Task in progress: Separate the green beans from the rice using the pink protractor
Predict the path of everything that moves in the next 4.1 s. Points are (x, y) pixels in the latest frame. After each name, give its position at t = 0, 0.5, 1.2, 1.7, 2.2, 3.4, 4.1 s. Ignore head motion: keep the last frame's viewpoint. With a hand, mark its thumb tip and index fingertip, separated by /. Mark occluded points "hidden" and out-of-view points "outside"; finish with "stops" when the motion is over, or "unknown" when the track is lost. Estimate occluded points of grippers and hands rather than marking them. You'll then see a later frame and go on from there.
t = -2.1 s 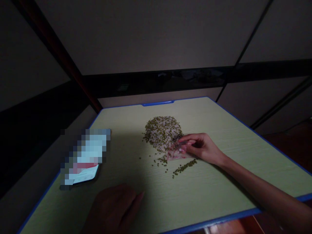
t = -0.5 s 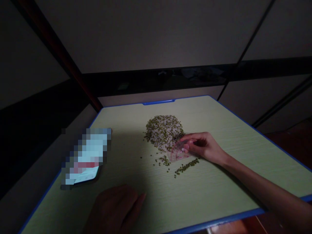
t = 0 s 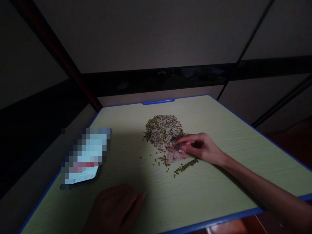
left hand: (140, 194)/(138, 202) (140, 196)/(137, 204) (141, 193)/(136, 206) (141, 195)/(137, 206) (142, 195)/(138, 205) (128, 198)/(128, 198) (131, 196)/(130, 195)

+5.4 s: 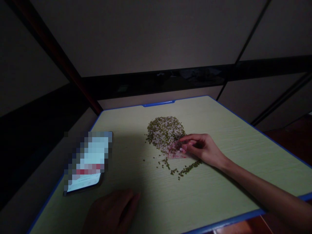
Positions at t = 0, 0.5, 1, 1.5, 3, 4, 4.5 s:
pink transparent protractor: (177, 151) (176, 151) (176, 154) (175, 153) (174, 155) (175, 161) (174, 157)
right hand: (182, 147)/(177, 144) (181, 148)/(175, 143) (181, 149)/(175, 146) (180, 149)/(174, 145) (178, 151)/(173, 146) (179, 154)/(173, 152) (179, 152)/(174, 148)

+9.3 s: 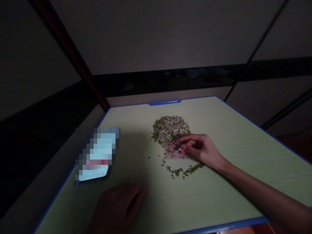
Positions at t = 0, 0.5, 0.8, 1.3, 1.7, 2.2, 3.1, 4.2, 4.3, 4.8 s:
pink transparent protractor: (175, 151) (174, 152) (175, 150) (171, 152) (170, 158) (171, 160) (190, 147) (163, 180) (163, 180) (167, 178)
right hand: (182, 147)/(176, 143) (181, 148)/(175, 144) (181, 147)/(176, 143) (176, 149)/(171, 145) (175, 154)/(168, 151) (178, 154)/(171, 151) (195, 142)/(190, 138) (167, 186)/(159, 185) (168, 185)/(161, 185) (173, 183)/(171, 193)

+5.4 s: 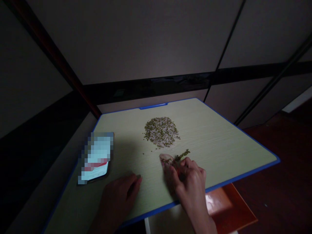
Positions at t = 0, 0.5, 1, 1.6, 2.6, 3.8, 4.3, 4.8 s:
pink transparent protractor: (168, 163) (203, 143) (195, 148) (186, 152) (167, 153) (162, 180) (183, 152) (180, 163)
small batch of green beans: (176, 159) (175, 159) (175, 159) (174, 160) (172, 162) (173, 184) stops
left hand: (140, 178)/(137, 188) (139, 179)/(136, 189) (140, 179)/(135, 192) (140, 178)/(136, 189) (139, 179)/(135, 189) (139, 180)/(134, 193) stops
right hand: (172, 167)/(170, 176) (209, 145)/(213, 154) (200, 147)/(206, 158) (192, 152)/(200, 160) (172, 149)/(171, 149) (163, 175)/(164, 176) (190, 152)/(191, 153) (186, 162)/(188, 165)

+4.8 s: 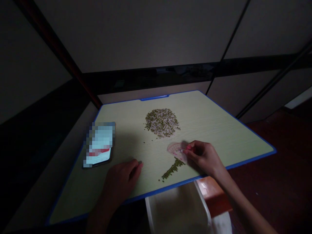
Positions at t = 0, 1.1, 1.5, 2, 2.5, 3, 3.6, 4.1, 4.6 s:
pink transparent protractor: (178, 151) (160, 164) (162, 172) (163, 175) (162, 177) (176, 166) (175, 178) (170, 145) (150, 148)
small batch of green beans: (173, 169) (170, 176) (171, 180) (173, 181) (177, 184) (175, 205) (176, 213) (171, 212) hidden
right hand: (185, 151)/(187, 153) (163, 159)/(158, 160) (162, 167)/(159, 167) (163, 170)/(160, 169) (163, 171)/(159, 169) (180, 162)/(177, 163) (174, 174)/(173, 173) (178, 144)/(182, 148) (152, 149)/(157, 160)

